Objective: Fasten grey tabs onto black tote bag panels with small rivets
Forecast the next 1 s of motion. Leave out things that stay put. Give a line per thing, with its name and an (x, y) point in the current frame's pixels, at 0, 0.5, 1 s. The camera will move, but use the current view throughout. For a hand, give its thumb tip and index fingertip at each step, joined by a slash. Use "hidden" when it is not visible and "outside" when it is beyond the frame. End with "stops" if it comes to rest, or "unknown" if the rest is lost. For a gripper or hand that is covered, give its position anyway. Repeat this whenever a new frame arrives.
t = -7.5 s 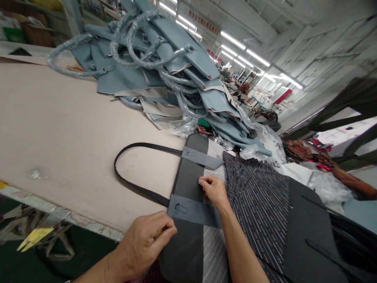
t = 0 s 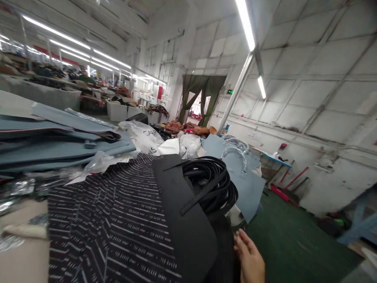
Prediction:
stack of black tote panels with striped lining: (144, 219) (144, 219) (151, 228)
right hand: (238, 235)/(238, 232) (227, 227)/(224, 228) (229, 226)/(222, 225)

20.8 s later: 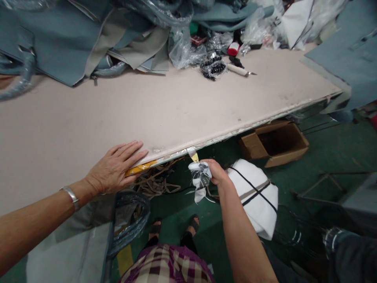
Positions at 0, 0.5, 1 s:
white patterned cloth rag: (200, 178) (197, 173) (194, 168)

